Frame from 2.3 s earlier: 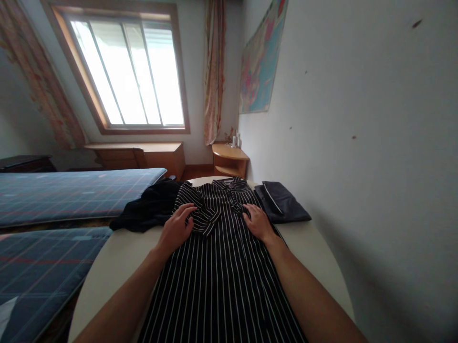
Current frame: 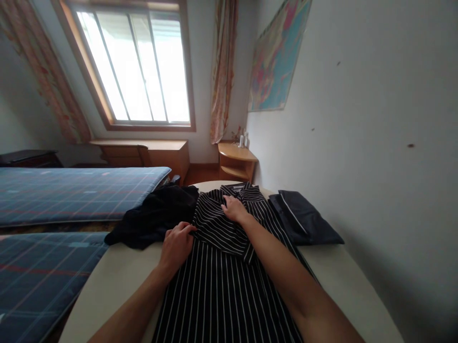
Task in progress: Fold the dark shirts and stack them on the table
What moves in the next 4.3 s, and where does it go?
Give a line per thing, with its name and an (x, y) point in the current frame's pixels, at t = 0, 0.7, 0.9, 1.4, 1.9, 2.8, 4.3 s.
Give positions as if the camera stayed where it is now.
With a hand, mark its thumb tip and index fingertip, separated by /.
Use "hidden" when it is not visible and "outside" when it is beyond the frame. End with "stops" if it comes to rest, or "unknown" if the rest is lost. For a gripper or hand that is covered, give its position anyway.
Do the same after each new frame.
black shirt with white stripes: (230, 262) (231, 249) (230, 249) (226, 250) (225, 250) (234, 251) (249, 262)
left hand: (187, 234)/(196, 231) (196, 225)/(197, 229) (194, 225)/(198, 224) (192, 228)/(199, 222) (190, 226)/(197, 219) (204, 231)/(211, 221) (264, 242)/(264, 239)
right hand: (222, 205)/(223, 196) (217, 191)/(223, 186) (216, 187)/(216, 188) (199, 189)/(207, 191) (204, 183)/(201, 182) (239, 198)/(239, 199) (249, 212)/(249, 209)

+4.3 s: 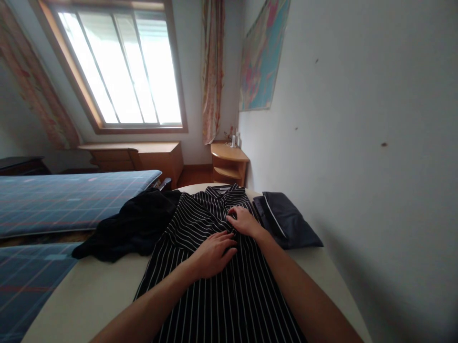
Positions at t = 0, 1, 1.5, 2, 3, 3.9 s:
black shirt with white stripes: (222, 272) (205, 266) (203, 267) (215, 263) (223, 269) (208, 303)
left hand: (235, 250)/(238, 246) (173, 233)/(175, 229) (181, 239)/(183, 236) (200, 228)/(197, 227) (215, 242)/(216, 225) outside/(187, 286)
right hand: (227, 217)/(228, 214) (181, 211)/(188, 207) (184, 214)/(188, 206) (202, 193)/(203, 187) (227, 226)/(227, 218) (221, 255)/(207, 246)

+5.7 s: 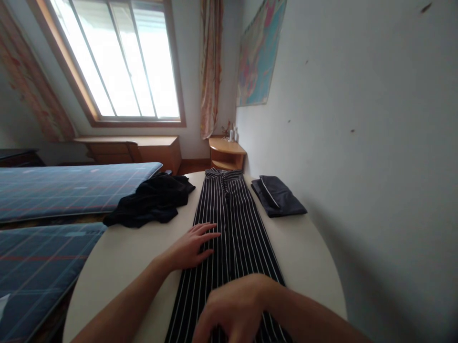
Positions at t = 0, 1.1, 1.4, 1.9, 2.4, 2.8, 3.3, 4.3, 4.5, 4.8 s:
black shirt with white stripes: (226, 243) (228, 244) (228, 242) (234, 253) (233, 246) (227, 233) (226, 226) (235, 227) stops
left hand: (209, 252)/(221, 237) (236, 300)/(247, 300) (239, 315)/(259, 286) (259, 334)/(284, 319) (227, 242)/(228, 223) (225, 240)/(228, 219) (224, 240)/(228, 218) (223, 237)/(231, 216) stops

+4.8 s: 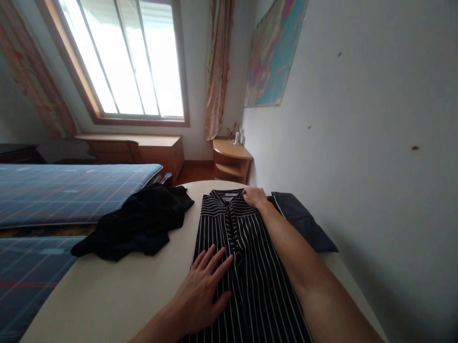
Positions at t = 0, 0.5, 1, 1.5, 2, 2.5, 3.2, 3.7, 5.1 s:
black shirt with white stripes: (241, 269) (241, 268) (241, 268) (239, 270) (239, 269) (239, 270) (239, 270) (236, 267) (232, 272)
right hand: (246, 194)/(244, 194) (233, 205)/(235, 203) (228, 198)/(232, 201) (219, 204)/(223, 206) (220, 207)/(220, 203) (226, 201)/(226, 198) (232, 200)/(230, 197) (204, 209)/(209, 199) (236, 272)/(235, 247)

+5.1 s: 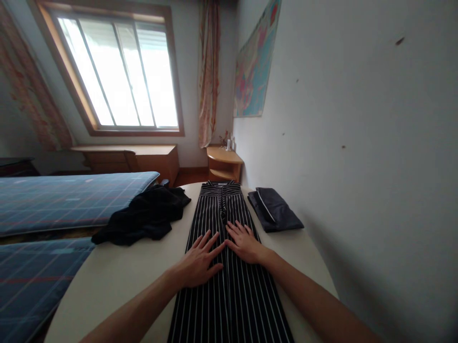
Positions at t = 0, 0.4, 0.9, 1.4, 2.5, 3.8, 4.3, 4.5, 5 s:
black shirt with white stripes: (225, 252) (225, 252) (225, 252) (225, 252) (223, 244) (225, 239) (225, 252) (225, 248) (223, 242)
left hand: (222, 266)/(227, 241) (223, 313)/(228, 271) (219, 334)/(228, 285) outside outside (202, 273)/(205, 262) (193, 293)/(195, 291) (196, 268)/(199, 262) (204, 244)/(205, 231)
right hand: (224, 240)/(225, 226) (226, 278)/(226, 253) (227, 295)/(223, 264) outside/(224, 331) outside/(258, 342) (252, 266)/(245, 256) (256, 288)/(253, 286) (253, 265)/(254, 262) (241, 236)/(241, 234)

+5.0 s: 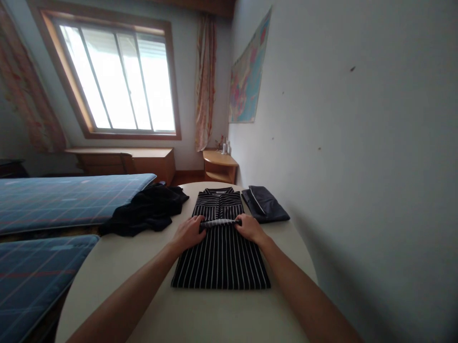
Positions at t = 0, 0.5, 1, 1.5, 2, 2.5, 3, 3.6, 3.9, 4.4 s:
black shirt with white stripes: (220, 237) (218, 254) (219, 256) (219, 256) (219, 256) (220, 261) (219, 254) (219, 251) (222, 272) (223, 272)
left hand: (203, 230)/(204, 220) (187, 248)/(202, 229) (193, 229)/(195, 229) (190, 229)/(190, 224) (193, 240)/(193, 229) (197, 244)/(198, 229) (192, 234)/(192, 233) (198, 233)/(200, 231) (198, 253)/(198, 250) (197, 247)/(195, 250)
right hand: (236, 223)/(236, 222) (235, 235)/(236, 235) (235, 228)/(234, 228) (241, 225)/(243, 225) (240, 236)/(240, 231) (239, 244)/(237, 234) (245, 228)/(239, 223) (239, 227)/(234, 224) (242, 245)/(238, 242) (242, 244)/(238, 241)

